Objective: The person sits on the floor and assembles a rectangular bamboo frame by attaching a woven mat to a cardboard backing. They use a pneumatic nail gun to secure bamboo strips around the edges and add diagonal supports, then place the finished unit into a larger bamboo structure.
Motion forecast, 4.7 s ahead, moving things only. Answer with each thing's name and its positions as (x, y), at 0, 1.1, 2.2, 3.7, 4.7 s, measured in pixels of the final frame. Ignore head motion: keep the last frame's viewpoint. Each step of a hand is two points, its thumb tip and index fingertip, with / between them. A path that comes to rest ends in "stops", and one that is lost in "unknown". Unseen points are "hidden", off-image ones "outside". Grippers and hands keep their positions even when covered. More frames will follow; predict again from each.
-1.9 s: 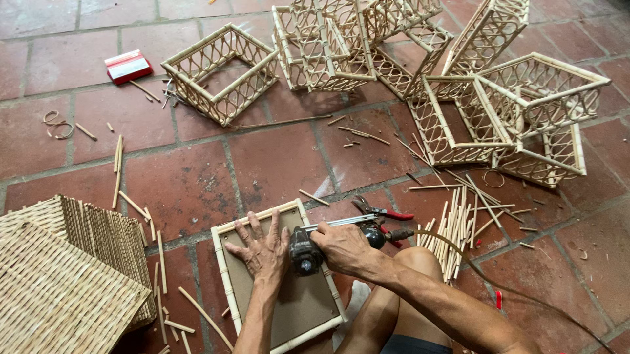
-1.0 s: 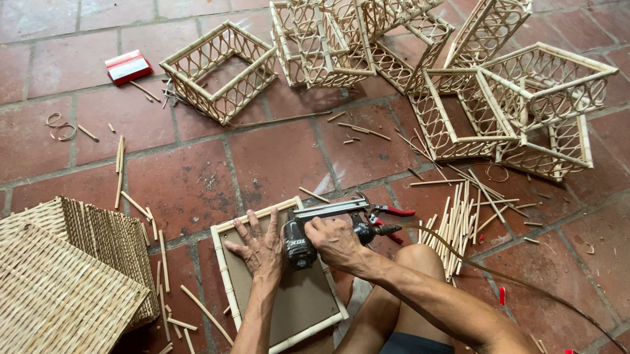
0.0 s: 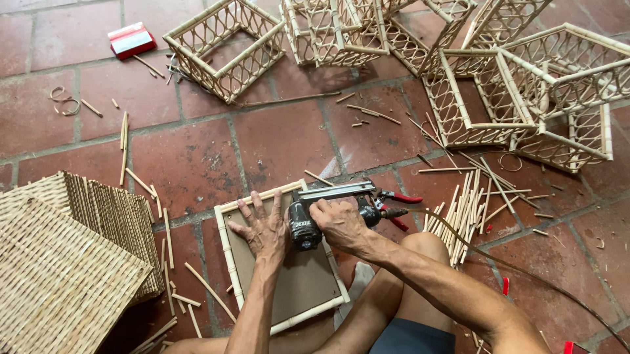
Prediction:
black pneumatic nail gun: (328, 214) (326, 214) (330, 205) (331, 209) (306, 213)
left hand: (290, 216)/(279, 192) (289, 213)/(278, 192) (290, 205)/(279, 185) (284, 206)/(286, 184) (269, 208)/(263, 190)
right hand: (329, 224)/(319, 213) (326, 224)/(318, 213) (329, 212)/(313, 197) (329, 216)/(314, 200) (307, 219)/(296, 211)

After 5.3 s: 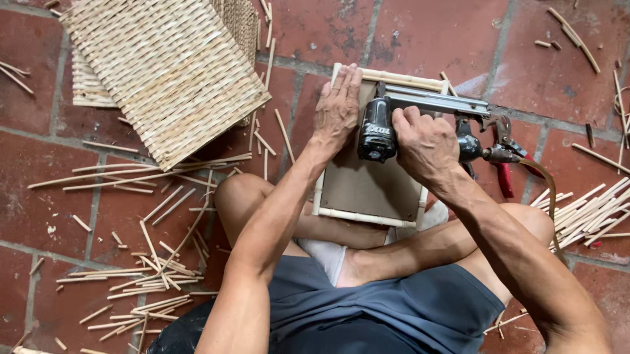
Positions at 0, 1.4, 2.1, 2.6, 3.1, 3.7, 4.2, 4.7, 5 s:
black pneumatic nail gun: (411, 126) (491, 267) (473, 260) stops
short bamboo strip: hidden hidden hidden hidden hidden hidden (532, 38) (389, 74) (385, 76)
left hand: (351, 95)/(357, 67) (329, 147)/(317, 134) (418, 190)/(416, 176) (364, 130)/(359, 110) (387, 124)/(380, 94) (374, 119)/(370, 93) (387, 108)/(379, 82) (392, 102)/(384, 71) (394, 102)/(385, 68)
right hand: (407, 135)/(401, 117) (481, 277)/(487, 243) (430, 144)/(438, 144) (416, 107)/(413, 102) (435, 124)/(429, 122) (565, 160)/(565, 157) (549, 43)/(547, 44) (432, 71)/(431, 74) (424, 75)/(430, 79)

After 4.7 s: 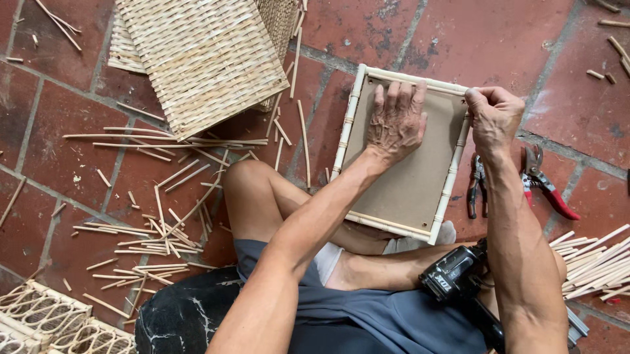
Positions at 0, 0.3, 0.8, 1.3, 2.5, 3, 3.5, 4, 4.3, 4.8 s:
black pneumatic nail gun: (472, 283) (472, 283) (472, 283) (472, 283) (524, 282) (488, 163) (489, 160) (477, 152) (477, 147) (450, 145)
short bamboo strip: (423, 86) (419, 88) (413, 91) (410, 92) (419, 94) (417, 94) (415, 94) (418, 93) (420, 91) (427, 92)
left hand: (421, 116)/(418, 82) (423, 116)/(420, 78) (425, 120)/(429, 88) (428, 119)/(430, 85) (435, 121)/(445, 90) (432, 119)/(453, 91) (429, 120)/(449, 93) (417, 110)/(433, 84) (394, 88)/(407, 84) (397, 87)/(407, 87)
right hand: (471, 90)/(470, 92) (462, 92)/(467, 98) (462, 88)/(465, 88) (460, 90)/(463, 91) (509, 300)/(530, 278) (483, 169)/(478, 142) (483, 166)/(481, 139) (469, 158)/(468, 137) (472, 157)/(469, 138) (449, 155)/(443, 128)

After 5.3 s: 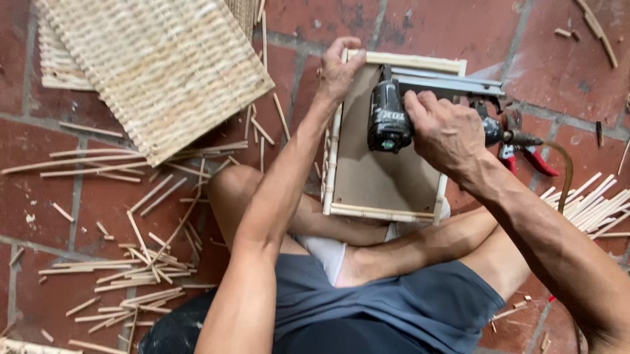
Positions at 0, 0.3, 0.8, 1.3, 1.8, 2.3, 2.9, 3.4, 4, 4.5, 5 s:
black pneumatic nail gun: (423, 111) (415, 110) (395, 114) (505, 279) (489, 278) (449, 231) (465, 265) stops
rectangular bamboo frame with cardboard backing: (392, 136) (392, 136) (393, 136) (388, 132) (397, 121) (382, 103) (393, 100) (372, 126) (382, 136) stops
pair of long bamboo strips: (125, 160) (125, 160) (125, 160) (125, 160) (125, 160) (125, 160) (138, 161) (236, 202) (295, 187) (294, 190) (298, 162)
left hand: (365, 52)/(359, 42) (366, 48)/(363, 35) (362, 42)/(365, 34) (342, 88)/(320, 63) (337, 129)/(331, 125) (261, 124)/(259, 112) (169, 138)/(170, 134) (272, 187)/(273, 173) (330, 173)/(332, 162) (359, 176)/(365, 163) (298, 160)/(296, 153)
right hand: (422, 121)/(412, 95) (415, 122)/(405, 95) (399, 123)/(389, 95) (485, 267)/(482, 234) (439, 275)/(453, 246) (452, 210)/(465, 195) (475, 100)/(471, 106) (437, 158)/(436, 156) (431, 167)/(436, 145) (425, 172)/(430, 163) (431, 158)/(435, 151)

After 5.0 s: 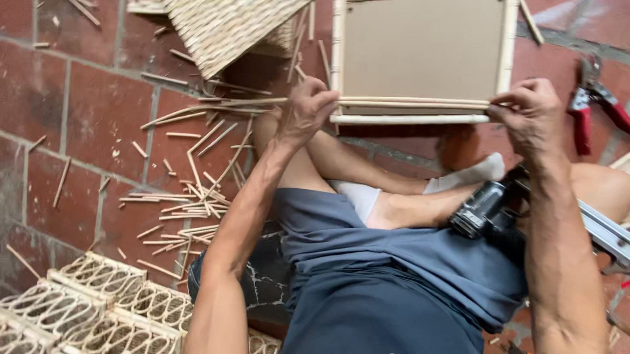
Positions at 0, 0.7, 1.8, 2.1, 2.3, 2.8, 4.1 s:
red-handled pruning shears: (591, 98) (591, 98) (593, 105) (626, 92) (505, 138) (396, 140) (619, 98)
pair of long bamboo strips: (340, 101) (349, 124) (347, 128) (352, 108) (357, 90) (372, 102) outside
left hand: (340, 103)/(339, 95) (356, 128)/(351, 122) (348, 129)/(345, 125) (345, 109)/(341, 106) (354, 90)/(351, 90) (381, 97)/(375, 99) outside
right hand: (490, 112)/(495, 103) (515, 116)/(518, 109) (545, 129)/(620, 89) (586, 96)/(588, 89) (489, 156)/(491, 132) (388, 161)/(396, 139) (568, 119)/(619, 102)

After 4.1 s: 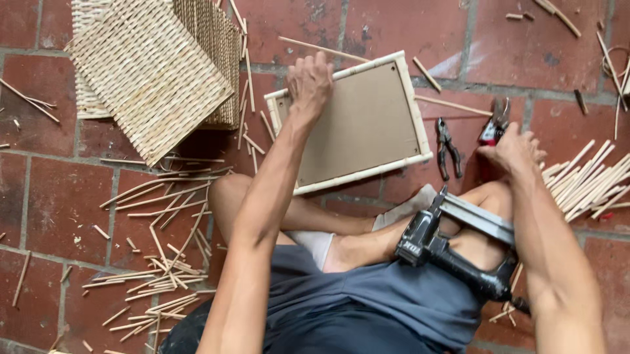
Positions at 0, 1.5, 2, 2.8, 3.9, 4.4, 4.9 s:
black pneumatic nail gun: (458, 244) (458, 244) (458, 244) (458, 244) (458, 244) (473, 249) (449, 125)
red-handled pruning shears: (495, 128) (462, 119) stops
pair of long bamboo strips: (330, 51) (343, 76) (341, 81) (343, 91) stops
left hand: (333, 68)/(325, 54) (352, 73)/(349, 72) (350, 77)/(355, 75) (350, 88)/(367, 85) (353, 91)/(367, 88) (355, 88)/(371, 85) (349, 91)/(376, 81)
right hand: (479, 144)/(513, 125) (409, 47)/(406, 49) (401, 51)/(404, 57) (429, 42)/(426, 42) (441, 109)/(439, 115) (446, 269)/(456, 229) (442, 140)/(426, 113)

